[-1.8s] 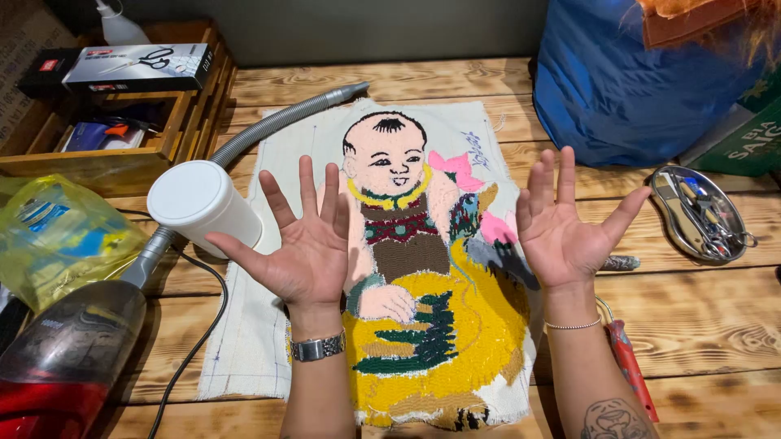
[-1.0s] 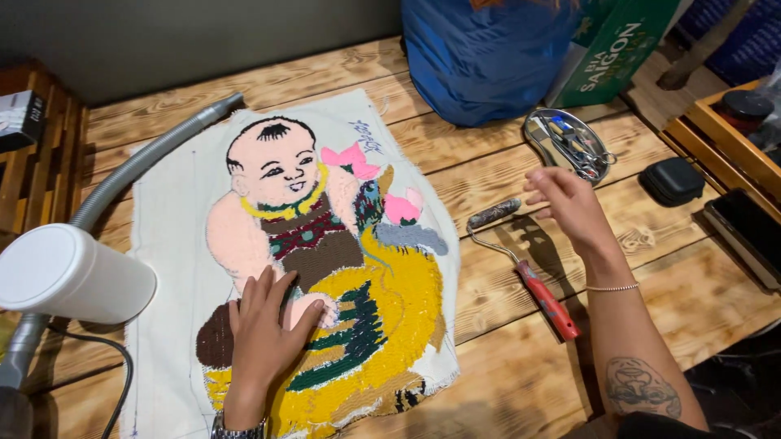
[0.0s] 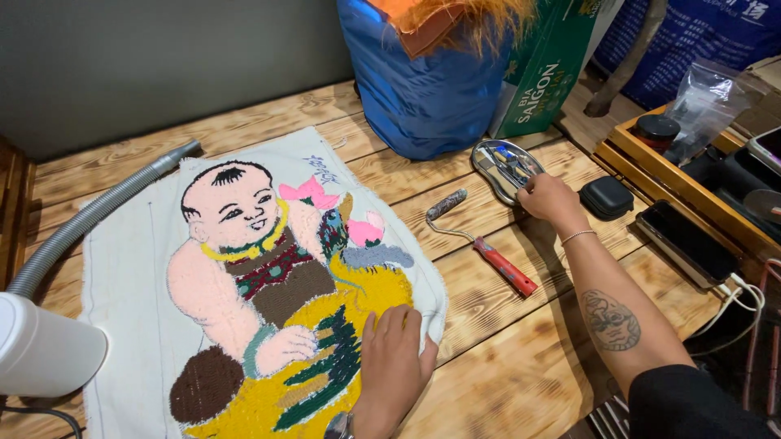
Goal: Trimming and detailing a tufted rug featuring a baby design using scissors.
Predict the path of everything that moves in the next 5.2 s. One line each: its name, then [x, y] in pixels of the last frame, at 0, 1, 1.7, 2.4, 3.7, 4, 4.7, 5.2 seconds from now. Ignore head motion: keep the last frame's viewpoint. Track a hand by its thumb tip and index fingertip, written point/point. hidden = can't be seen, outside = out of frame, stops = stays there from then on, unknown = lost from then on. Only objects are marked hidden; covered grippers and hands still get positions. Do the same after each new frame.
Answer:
steel scissors: [522, 183] [432, 238] [360, 262] [357, 286] [359, 309] stops
left hand: [428, 339]/[418, 319] [408, 385]/[382, 318] [294, 382]/[245, 326] [316, 345]/[293, 303] [303, 309]/[303, 306] [300, 307]/[299, 305] [300, 304]/[298, 304] [291, 296]/[292, 294]
right hand: [521, 193]/[527, 194] [437, 256]/[439, 269] [347, 308]/[347, 287] [375, 320]/[377, 304] [387, 329]/[384, 309] [384, 328]/[377, 304] [380, 325]/[387, 309] [388, 322]/[394, 305]

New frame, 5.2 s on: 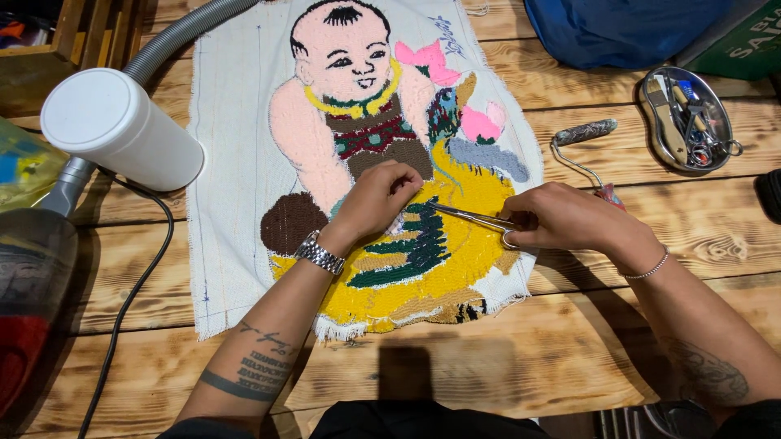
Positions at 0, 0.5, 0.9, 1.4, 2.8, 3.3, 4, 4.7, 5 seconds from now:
steel scissors: [475, 218] [478, 217] [482, 215] [481, 214] [453, 221] [451, 221] [475, 218] [448, 243] [446, 250]
left hand: [418, 184]/[415, 183] [426, 205]/[423, 198] [423, 193]/[415, 190] [411, 195]/[406, 192] [407, 203]/[399, 202] [408, 203]/[401, 204] [391, 187]/[392, 181] [384, 285]/[369, 242] [390, 266]/[384, 248]
right hand: [510, 241]/[519, 227] [509, 243]/[514, 223] [512, 241]/[509, 217] [509, 240]/[506, 217] [482, 245]/[497, 228] [480, 242]/[492, 228] [495, 252]/[508, 222] [479, 269]/[472, 241] [489, 268]/[471, 242]

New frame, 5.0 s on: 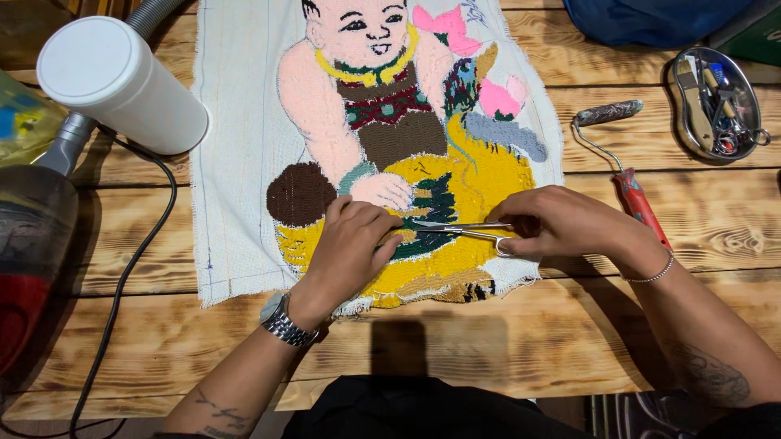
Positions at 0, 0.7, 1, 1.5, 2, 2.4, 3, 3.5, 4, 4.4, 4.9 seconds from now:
steel scissors: [460, 229] [458, 232] [457, 232] [470, 222] [474, 213] [506, 153] [528, 116] [499, 125] [439, 238] [455, 247] [465, 229]
left hand: [401, 243]/[396, 224] [403, 232]/[400, 228] [405, 231]/[399, 227] [406, 197]/[401, 200] [386, 170]/[391, 161] [285, 157]/[259, 132] [246, 168]/[234, 176] [396, 320]/[399, 274] [405, 357]/[418, 308] [449, 341]/[444, 279] [448, 346]/[452, 292]
right hand: [505, 250]/[487, 222] [501, 250]/[483, 226] [499, 245]/[485, 232] [506, 252]/[498, 222] [506, 243]/[499, 213] [517, 195]/[533, 168] [528, 157]/[541, 137] [509, 170]/[523, 144] [470, 266]/[466, 234] [480, 279]/[476, 251] [486, 267]/[481, 247]

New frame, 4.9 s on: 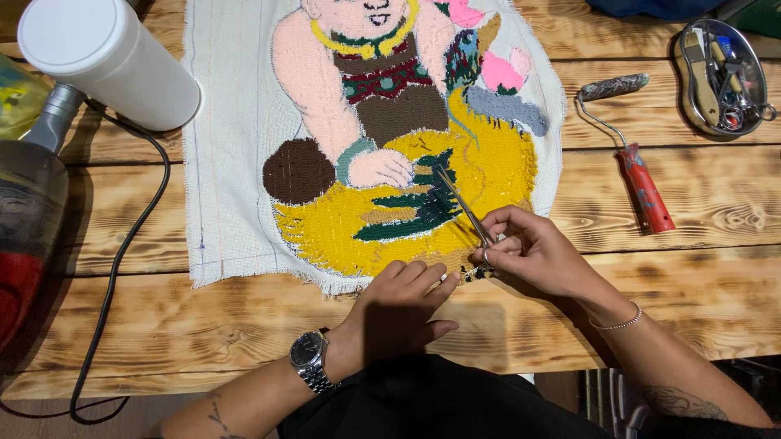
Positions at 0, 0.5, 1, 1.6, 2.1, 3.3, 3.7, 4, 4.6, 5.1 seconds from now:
steel scissors: [467, 213] [470, 227] [474, 230] [458, 248] [456, 240] [458, 257] [456, 257] [457, 257] [513, 222] [575, 198]
left hand: [449, 331]/[454, 277] [460, 326]/[462, 274] [458, 334]/[456, 281] [457, 322]/[449, 282] [456, 317]/[444, 286] [454, 315]/[455, 280] [452, 316]/[456, 278] [452, 316]/[454, 280] [462, 314]/[453, 288] [502, 275]/[497, 226]
right hand: [488, 252]/[483, 232] [486, 267]/[481, 246] [487, 264]/[484, 245] [474, 273]/[476, 255] [466, 275]/[479, 253] [482, 280]/[476, 255] [481, 280]/[475, 255] [482, 279]/[476, 253] [525, 253]/[515, 230] [588, 239]/[576, 224]

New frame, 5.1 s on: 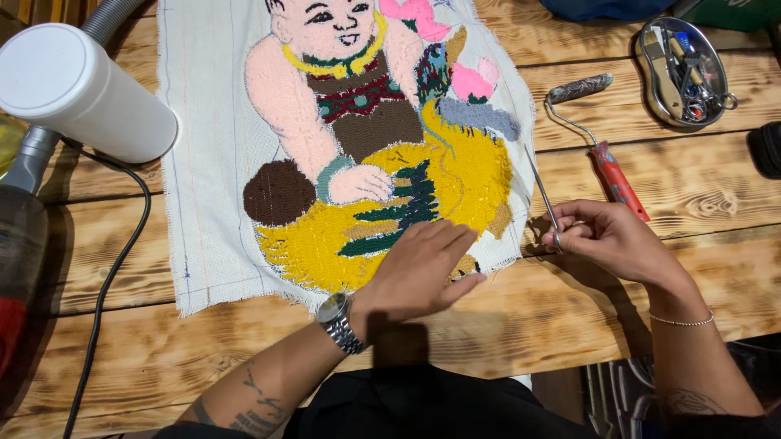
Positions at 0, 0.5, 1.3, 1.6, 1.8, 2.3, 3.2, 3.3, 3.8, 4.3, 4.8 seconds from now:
steel scissors: [544, 199] [545, 208] [537, 218] [533, 218] [529, 217] [529, 217] [543, 207] [542, 199] [535, 208] [511, 211] [506, 208]
left hand: [479, 280]/[470, 232] [493, 212]/[491, 207] [485, 199]/[482, 196] [482, 195]/[477, 192] [483, 195]/[476, 192] [487, 195]/[478, 195] [406, 137]/[399, 138] [405, 138]/[395, 143] [460, 186]/[461, 172] [462, 182]/[458, 181] [464, 182]/[459, 182]
right hand: [560, 238]/[548, 223] [570, 248]/[562, 222] [572, 246]/[562, 214] [568, 246]/[555, 215] [564, 246]/[551, 217] [558, 244]/[550, 221] [565, 248]/[567, 215] [564, 239]/[569, 211] [563, 244]/[560, 211] [540, 241]/[538, 218] [538, 235]/[531, 219]

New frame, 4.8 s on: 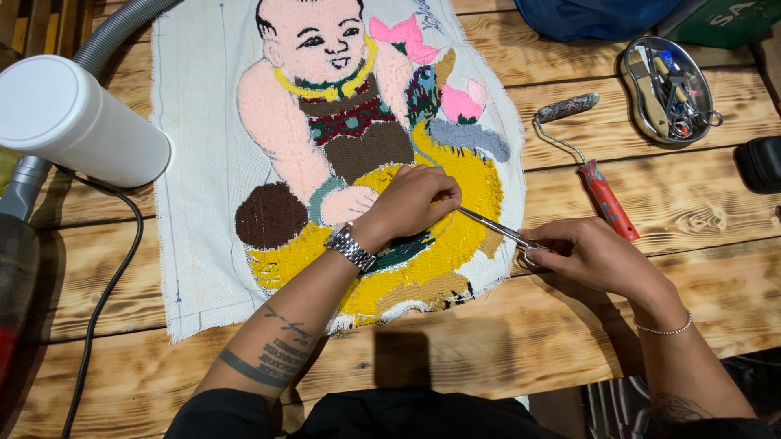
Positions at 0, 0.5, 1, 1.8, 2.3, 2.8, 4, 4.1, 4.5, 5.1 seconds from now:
steel scissors: [499, 228] [519, 223] [502, 234] [498, 231] [495, 229] [509, 228] [495, 223] [487, 223] [481, 219] [478, 219]
left hand: [457, 203]/[452, 203] [393, 167]/[388, 169] [433, 201]/[429, 191] [450, 216]/[448, 212] [453, 209]/[445, 207] [437, 196]/[432, 195] [438, 197]/[433, 194] [435, 194]/[430, 192] [433, 190]/[428, 191] [436, 197]/[430, 193]
right hand: [531, 256]/[524, 239] [545, 260]/[543, 234] [533, 260]/[523, 233] [531, 257]/[520, 232] [533, 258]/[517, 233] [534, 256]/[530, 233] [526, 254]/[525, 232] [521, 255]/[518, 235] [505, 247]/[509, 229] [508, 246]/[507, 227]

